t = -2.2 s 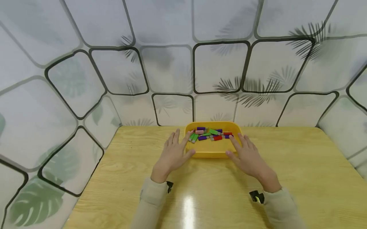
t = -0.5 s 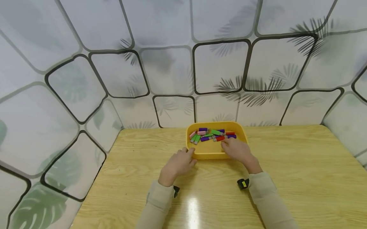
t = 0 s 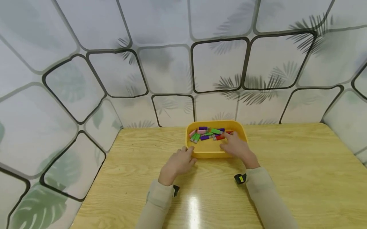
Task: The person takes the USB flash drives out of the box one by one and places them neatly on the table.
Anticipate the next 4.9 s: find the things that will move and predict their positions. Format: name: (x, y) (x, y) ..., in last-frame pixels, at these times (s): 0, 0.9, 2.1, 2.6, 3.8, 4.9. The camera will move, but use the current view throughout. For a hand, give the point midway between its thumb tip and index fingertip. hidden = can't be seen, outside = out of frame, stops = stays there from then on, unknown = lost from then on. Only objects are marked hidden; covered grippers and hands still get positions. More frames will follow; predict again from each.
purple USB flash drive: hidden hidden hidden (221, 132) (230, 137) (231, 167)
right hand: (220, 140) (224, 139) (222, 140) (220, 134) (225, 139) (231, 173)

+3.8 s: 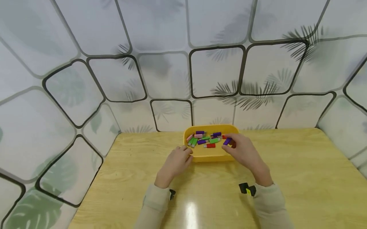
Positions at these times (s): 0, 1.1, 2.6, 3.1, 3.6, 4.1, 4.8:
purple USB flash drive: (228, 142) (228, 171) (231, 175) stops
right hand: (222, 143) (229, 178) (231, 176) (232, 159) (221, 140) (215, 137) (214, 141)

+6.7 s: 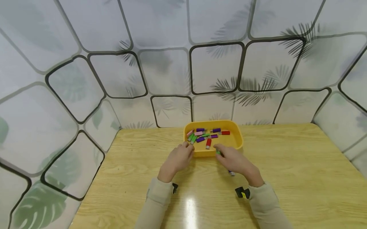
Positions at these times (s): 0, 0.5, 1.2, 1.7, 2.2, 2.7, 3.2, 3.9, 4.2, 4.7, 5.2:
green USB flash drive: (218, 151) (219, 142) (222, 151) (220, 164) (221, 173) (222, 174) (224, 175) (226, 174) (226, 174) (224, 171) (224, 171)
right hand: (214, 150) (216, 140) (217, 150) (218, 163) (219, 173) (222, 174) (224, 173) (223, 169) (222, 168) (219, 165) (214, 147)

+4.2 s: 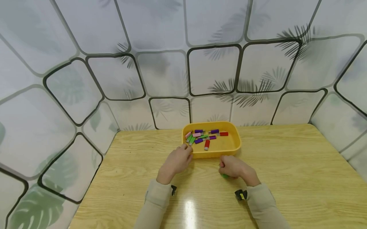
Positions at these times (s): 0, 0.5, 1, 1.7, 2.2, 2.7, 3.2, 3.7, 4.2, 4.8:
green USB flash drive: (204, 137) (204, 137) (204, 137) (204, 137) hidden hidden hidden hidden (211, 136) (217, 143)
right hand: (220, 169) (218, 166) (213, 148) (202, 137) (202, 139) (203, 141) (205, 139) (204, 139) (207, 138) (215, 143)

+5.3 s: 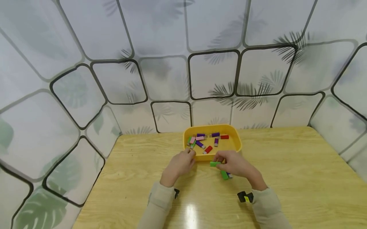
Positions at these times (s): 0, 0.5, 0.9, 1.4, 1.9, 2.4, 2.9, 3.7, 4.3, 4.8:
green USB flash drive: (216, 164) (214, 179) (213, 179) (214, 177) (217, 177) (218, 177) stops
right hand: (214, 164) (214, 179) (211, 179) (210, 180) (216, 181) (217, 180) (218, 178) (212, 157) (205, 138) (203, 139)

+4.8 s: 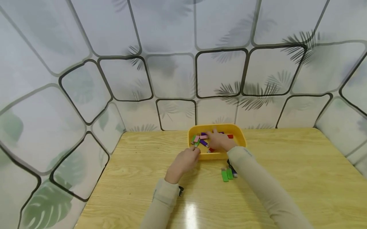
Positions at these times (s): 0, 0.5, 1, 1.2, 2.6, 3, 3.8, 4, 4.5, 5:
pink USB flash drive: (204, 137) (205, 139) (206, 141) (206, 141) (214, 159) (216, 173) hidden hidden hidden (222, 179)
right hand: (207, 138) (209, 142) (210, 143) (209, 142) (217, 161) (217, 174) (218, 184) (218, 184) (219, 182) (217, 166)

